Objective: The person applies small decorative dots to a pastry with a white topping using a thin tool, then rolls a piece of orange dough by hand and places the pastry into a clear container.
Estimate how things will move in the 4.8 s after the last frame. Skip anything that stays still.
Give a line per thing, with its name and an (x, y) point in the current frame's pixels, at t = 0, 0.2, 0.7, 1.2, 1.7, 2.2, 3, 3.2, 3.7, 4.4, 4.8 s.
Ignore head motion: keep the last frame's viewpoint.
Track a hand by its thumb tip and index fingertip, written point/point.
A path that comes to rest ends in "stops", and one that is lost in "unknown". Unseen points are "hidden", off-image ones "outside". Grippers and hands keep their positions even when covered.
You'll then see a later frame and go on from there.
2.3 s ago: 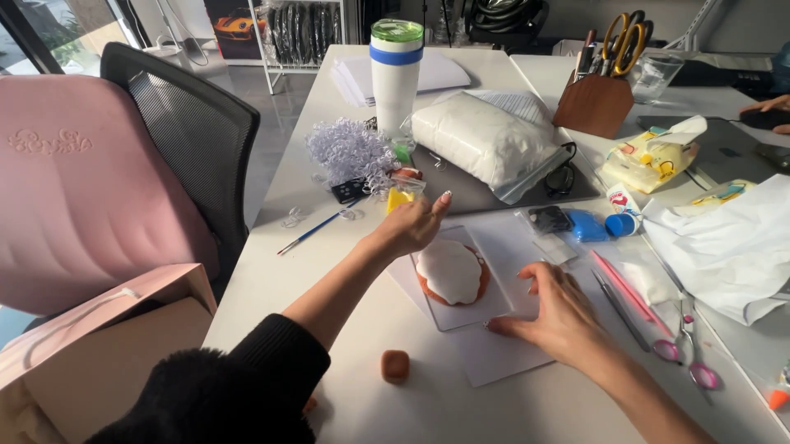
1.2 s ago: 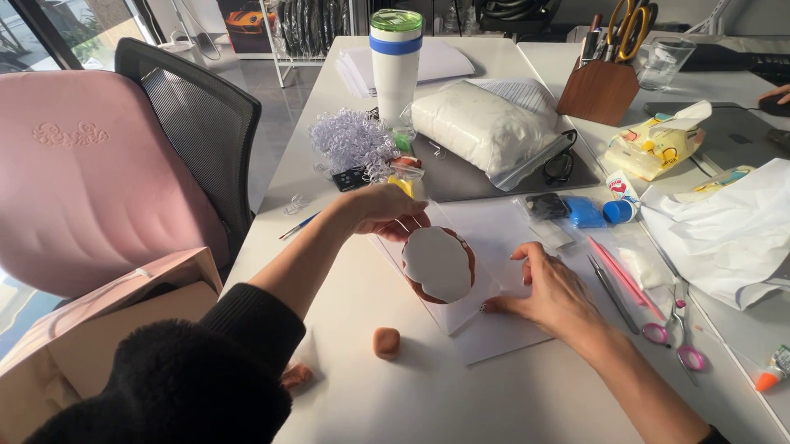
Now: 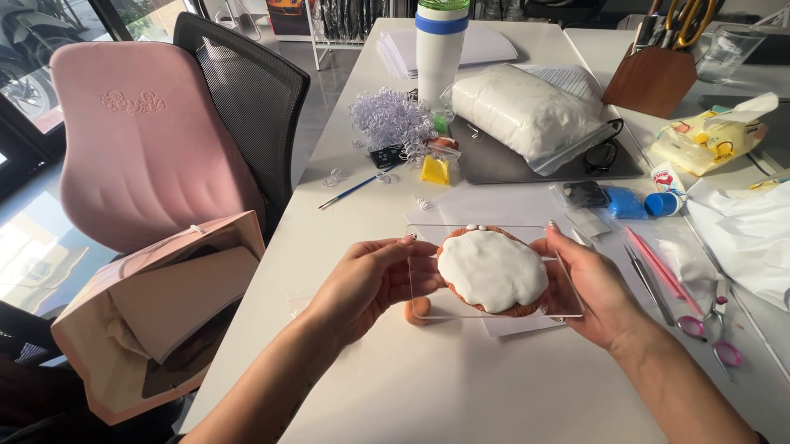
clear acrylic plate with white-topped pastry: (491, 271) (508, 265) (531, 255) (519, 264) (455, 305) (452, 309) (509, 249) (509, 250) (507, 255) (460, 282) (457, 281)
small orange dough piece: (417, 310) (417, 310) (418, 302) (408, 313) hidden hidden (394, 313) (383, 297) (385, 285) stops
left hand: (414, 242)/(438, 255) (412, 256)/(429, 264) (419, 317)/(428, 289) (424, 336)/(415, 272) (369, 268)/(377, 301) (379, 276)/(366, 306) (412, 333)/(411, 315) (398, 315)/(402, 305) (424, 321)/(408, 278) (385, 260)/(386, 281) (385, 267)/(389, 283)
right hand: (549, 224)/(530, 259) (556, 228)/(533, 243) (581, 221)/(557, 240) (565, 224)/(546, 243) (507, 262)/(486, 292) (500, 269)/(484, 302) (562, 233)/(538, 250) (564, 233)/(539, 251) (564, 233)/(541, 253) (506, 244)/(491, 270) (502, 243)/(488, 270)

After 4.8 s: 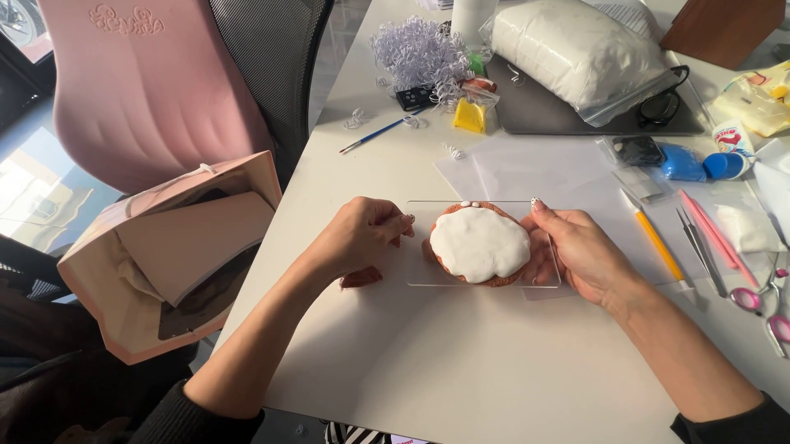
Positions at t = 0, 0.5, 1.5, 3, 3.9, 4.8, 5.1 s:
clear acrylic plate with white-topped pastry: (480, 243) (523, 196) (505, 220) (495, 204) (527, 193) (512, 211) (469, 237)
small clear bag of orange dough: (360, 275) (360, 275) (360, 275) (360, 275) (350, 303) (337, 314) (337, 314)
left hand: (406, 224)/(410, 242) (396, 228)/(414, 219) (382, 251)/(403, 213) (391, 192)/(402, 202) (374, 304)/(370, 234) (383, 254)/(396, 189) (339, 262)/(398, 201)
right hand: (534, 205)/(515, 233) (580, 181)/(567, 198) (566, 182)/(546, 213) (546, 172)/(529, 196) (585, 162)/(567, 189) (566, 172)/(554, 199) (520, 195)/(503, 223)

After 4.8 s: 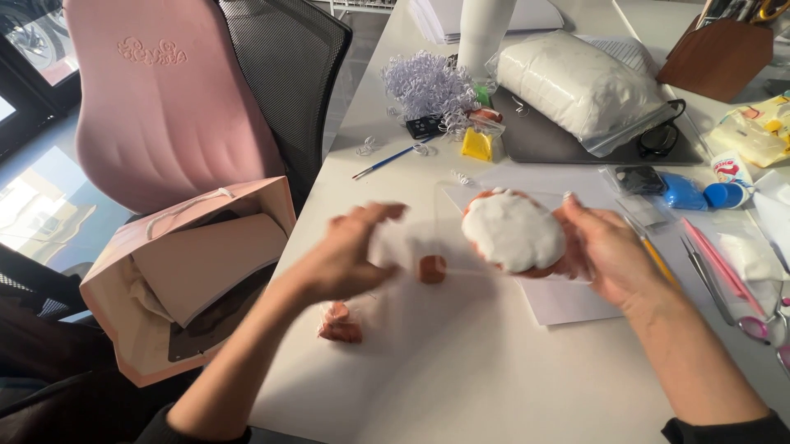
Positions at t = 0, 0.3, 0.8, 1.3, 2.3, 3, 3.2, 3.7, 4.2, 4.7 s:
clear acrylic plate with white-topped pastry: (513, 232) (472, 257) (469, 258) (467, 258) (548, 198) (536, 222) (527, 216) (506, 242) (492, 229) (495, 235)
small orange dough piece: (431, 269) (431, 269) hidden hidden (432, 269) (442, 271) (445, 277) stops
left hand: (391, 272)/(404, 210) (349, 279)/(406, 221) (350, 288)/(406, 238) (354, 285)/(405, 241) (430, 281)/(434, 277) (440, 295)/(434, 256) (437, 295)/(421, 245) (457, 307)/(422, 171) (452, 233)/(427, 185) (418, 308)/(410, 267)
right hand: (564, 196)/(554, 221) (521, 217)/(505, 244) (516, 219)/(499, 248) (514, 222)/(500, 252) (606, 183)/(593, 205) (589, 190)/(578, 216) (591, 186)/(571, 218) (554, 209)/(540, 230) (547, 298)/(534, 190) (543, 235)/(514, 267)

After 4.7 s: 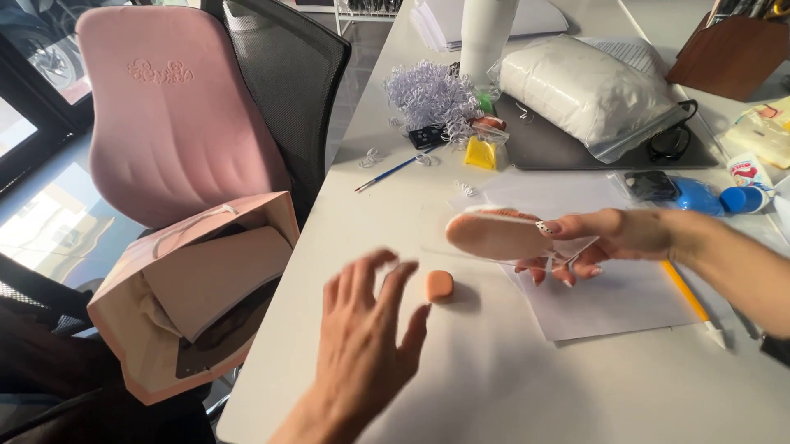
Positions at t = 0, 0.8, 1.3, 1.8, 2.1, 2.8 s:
clear acrylic plate with white-topped pastry: (499, 234) (481, 244) (472, 251) (464, 269) (468, 273) (474, 253)
small orange dough piece: (439, 286) (439, 286) (439, 286) (441, 302) stops
left hand: (423, 306)/(415, 266) (408, 256)/(403, 270) (408, 302)/(407, 297) (445, 374)/(457, 323) (447, 377)/(458, 324) (440, 365)/(458, 321)
right hand: (546, 233)/(519, 266) (534, 249)/(554, 255) (550, 241)/(584, 244) (539, 266)/(585, 253) (544, 273)/(596, 254) (547, 255)/(592, 250)

